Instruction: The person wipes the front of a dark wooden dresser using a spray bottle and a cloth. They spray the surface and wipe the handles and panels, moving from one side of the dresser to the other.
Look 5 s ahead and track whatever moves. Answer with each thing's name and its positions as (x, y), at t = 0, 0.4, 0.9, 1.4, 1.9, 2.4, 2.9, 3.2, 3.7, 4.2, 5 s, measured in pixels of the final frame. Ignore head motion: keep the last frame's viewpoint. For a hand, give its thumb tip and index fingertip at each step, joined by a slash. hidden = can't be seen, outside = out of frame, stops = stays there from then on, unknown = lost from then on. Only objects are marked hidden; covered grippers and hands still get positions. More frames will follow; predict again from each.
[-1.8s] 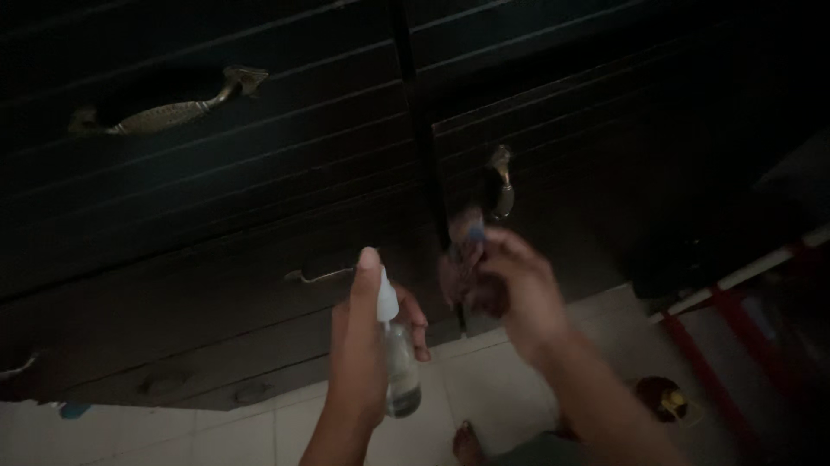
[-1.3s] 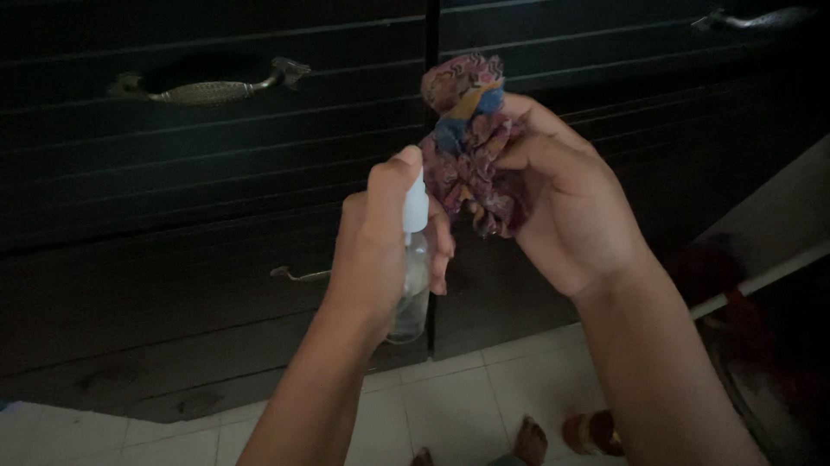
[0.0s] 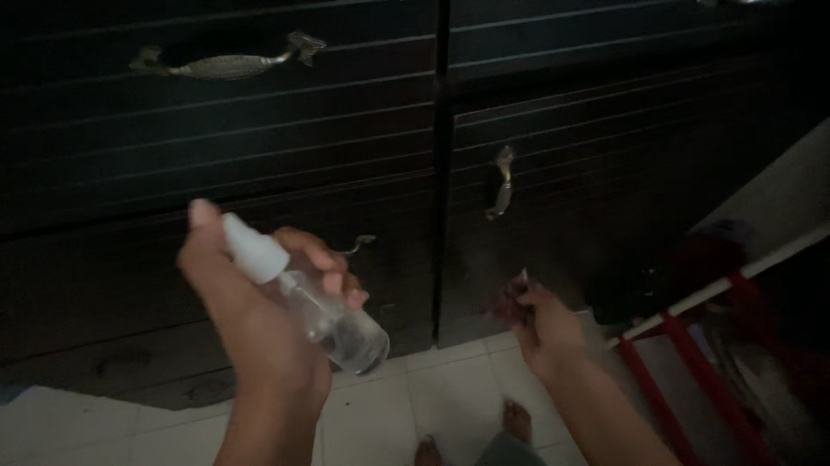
small clear spray bottle with white nozzle: (306, 300) (245, 344) (247, 333) (304, 316) (343, 319) (403, 294) (426, 288) (426, 288) (421, 287) (426, 280) (417, 285)
purple and blue patterned rag: (512, 300) (478, 236) (497, 261) (475, 255) (529, 248) (490, 271) (566, 224) (518, 223) (536, 194) (557, 162) (593, 219)
left hand: (191, 210)/(314, 270) (107, 276)/(254, 315) (128, 265)/(253, 310) (224, 252)/(301, 290) (300, 258)/(352, 293) (385, 240)/(412, 273) (422, 240)/(440, 274) (418, 235)/(439, 270) (410, 235)/(431, 270) (413, 227)/(438, 265) (401, 233)/(429, 271)
right hand: (524, 297)/(523, 285) (492, 226)/(491, 219) (495, 266)/(498, 248) (476, 284)/(476, 251) (548, 218)/(540, 223) (501, 262)/(503, 259) (566, 207)/(572, 201) (517, 233)/(511, 233) (561, 219)/(556, 211) (528, 187)/(538, 167) (605, 196)/(601, 195)

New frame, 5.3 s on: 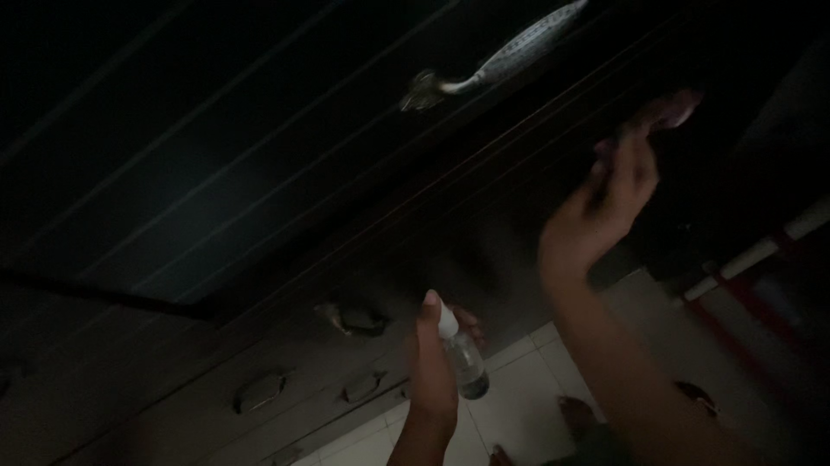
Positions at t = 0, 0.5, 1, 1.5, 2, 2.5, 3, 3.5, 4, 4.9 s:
small clear spray bottle with white nozzle: (462, 351) (475, 351) (479, 351) (474, 353) (473, 340) (485, 325) (490, 330) (516, 342) (482, 392) outside
purple and blue patterned rag: (648, 126) (628, 221) (694, 43) (626, 230) (723, 147) (669, 213) (803, 121) outside (573, 296) outside
left hand: (428, 286)/(465, 319) (443, 284)/(487, 324) (453, 286)/(492, 323) (446, 286)/(482, 325) (449, 274)/(489, 318) (466, 252)/(502, 300) (473, 260)/(509, 304) (476, 270)/(526, 306) (428, 315)/(492, 364) outside
right hand: (607, 173)/(621, 146) (642, 210)/(636, 202) (651, 108)/(675, 59) (637, 221)/(632, 206) (729, 141)/(748, 117) (673, 211)/(675, 198) (827, 118)/(819, 88) outside (607, 278)/(575, 257) outside/(399, 462)

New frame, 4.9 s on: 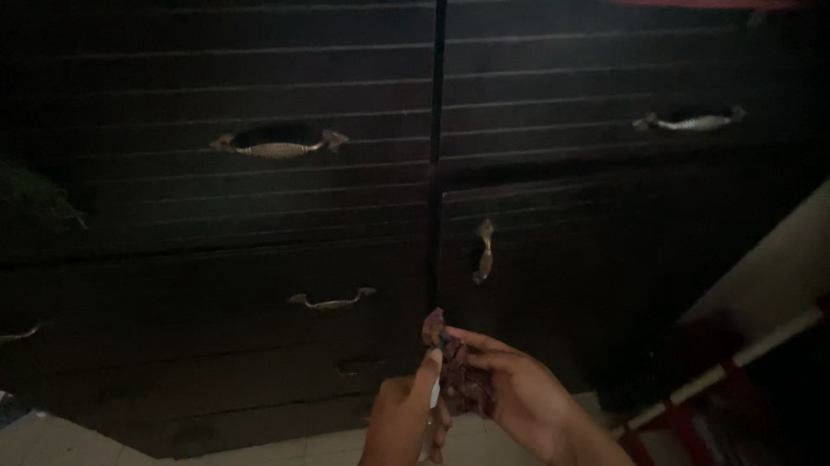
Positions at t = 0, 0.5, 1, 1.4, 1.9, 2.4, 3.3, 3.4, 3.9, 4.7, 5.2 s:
small clear spray bottle with white nozzle: (431, 417) outside outside (398, 441) (364, 398) (369, 384) (389, 377) (388, 374) (392, 383) (406, 391) (406, 403)
purple and blue patterned rag: (460, 369) (433, 426) outside (482, 393) (438, 333) (467, 315) (474, 334) (483, 320) (460, 308) (443, 371) (467, 342)
left hand: (434, 351)/(441, 409) (406, 407)/outside (406, 410)/(413, 465) (396, 383)/(407, 421) (366, 348)/(375, 375) (374, 338)/(381, 367) (393, 336)/(401, 366) (393, 332)/(400, 360) (403, 344)/(403, 374) (414, 357)/(417, 382) (415, 365)/(417, 389)
right hand: (474, 347)/(444, 338) (450, 416)/(426, 402) outside/(487, 462) (493, 389)/(498, 378) (434, 327)/(435, 324) (477, 309)/(469, 304) (479, 333)/(488, 335) (487, 319)/(498, 312) (443, 326)/(458, 308) (451, 366)/(450, 362) (451, 356)/(463, 345)

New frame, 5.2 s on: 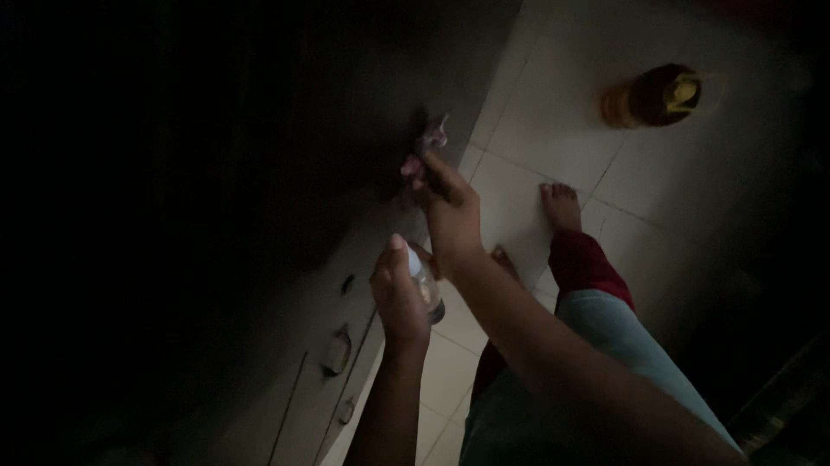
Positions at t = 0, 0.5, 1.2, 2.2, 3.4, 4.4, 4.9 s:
small clear spray bottle with white nozzle: (425, 285) (430, 298) (417, 293) (431, 319) (751, 132) outside (571, 261)
purple and blue patterned rag: (423, 153) (442, 173) (416, 40) outside outside outside (626, 115)
left hand: (394, 242)/(422, 257) (398, 254)/(430, 273) (382, 249)/(414, 263) (388, 279)/(428, 293) unknown
right hand: (422, 187)/(421, 160) (442, 174)/(445, 158) (423, 97)/(421, 40) outside unknown

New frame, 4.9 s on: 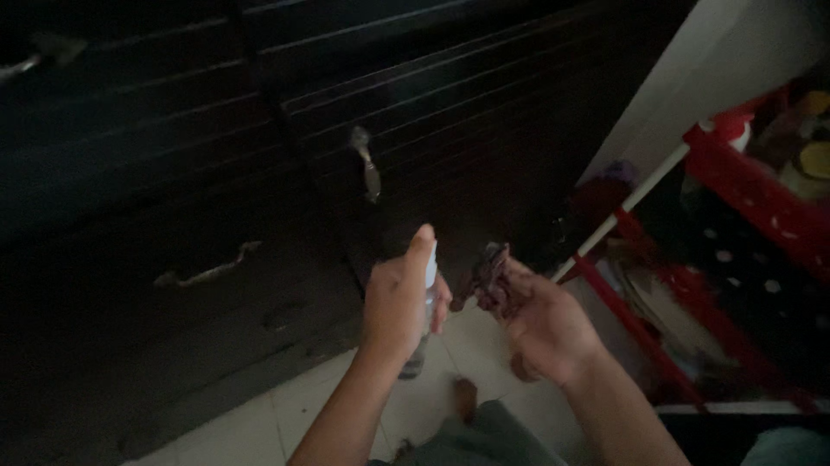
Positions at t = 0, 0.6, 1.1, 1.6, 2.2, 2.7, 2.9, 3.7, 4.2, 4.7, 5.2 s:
small clear spray bottle with white nozzle: (425, 311) (351, 363) (388, 376) (425, 361) (436, 349) (446, 353) (441, 359) (437, 356) (463, 355) (440, 344) (371, 400)
purple and blue patterned rag: (486, 278) (454, 272) (472, 258) (524, 248) (533, 237) (545, 217) (550, 208) (553, 247) (606, 119) (550, 179) (580, 188)
left hand: (427, 236)/(444, 301) (350, 297)/(363, 347) (387, 321)/(400, 363) (424, 310)/(438, 355) (436, 297)/(447, 339) (449, 304)/(458, 346) (448, 307)/(455, 349) (442, 302)/(451, 343) (467, 301)/(470, 349) (434, 276)/(451, 322) (341, 329)/(378, 374)
right hand: (514, 267)/(494, 257) (461, 265)/(452, 256) (456, 269)/(464, 251) (513, 233)/(514, 231) (524, 247)/(532, 228) (571, 225)/(585, 213) (543, 222)/(563, 202) (553, 241)/(548, 240) (596, 132)/(625, 104) (536, 218)/(535, 187) (560, 202)/(580, 175)

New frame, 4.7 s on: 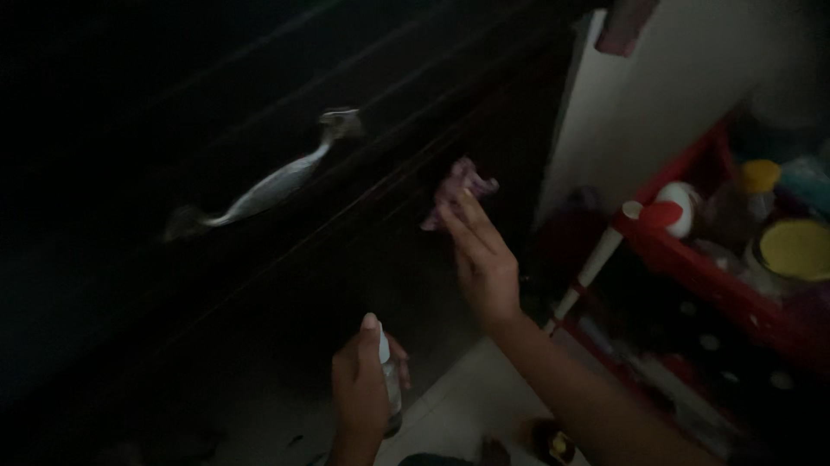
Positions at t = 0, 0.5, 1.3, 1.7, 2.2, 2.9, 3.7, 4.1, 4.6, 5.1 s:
small clear spray bottle with white nozzle: (390, 382) (327, 463) outside outside outside hidden hidden hidden hidden hidden
purple and blue patterned rag: (456, 194) (490, 196) outside outside outside outside hidden outside hidden hidden
left hand: (369, 312)/(399, 356) (282, 392)/(332, 431) outside outside unknown
right hand: (456, 233)/(444, 204) (476, 213)/(486, 184) outside outside outside outside unknown

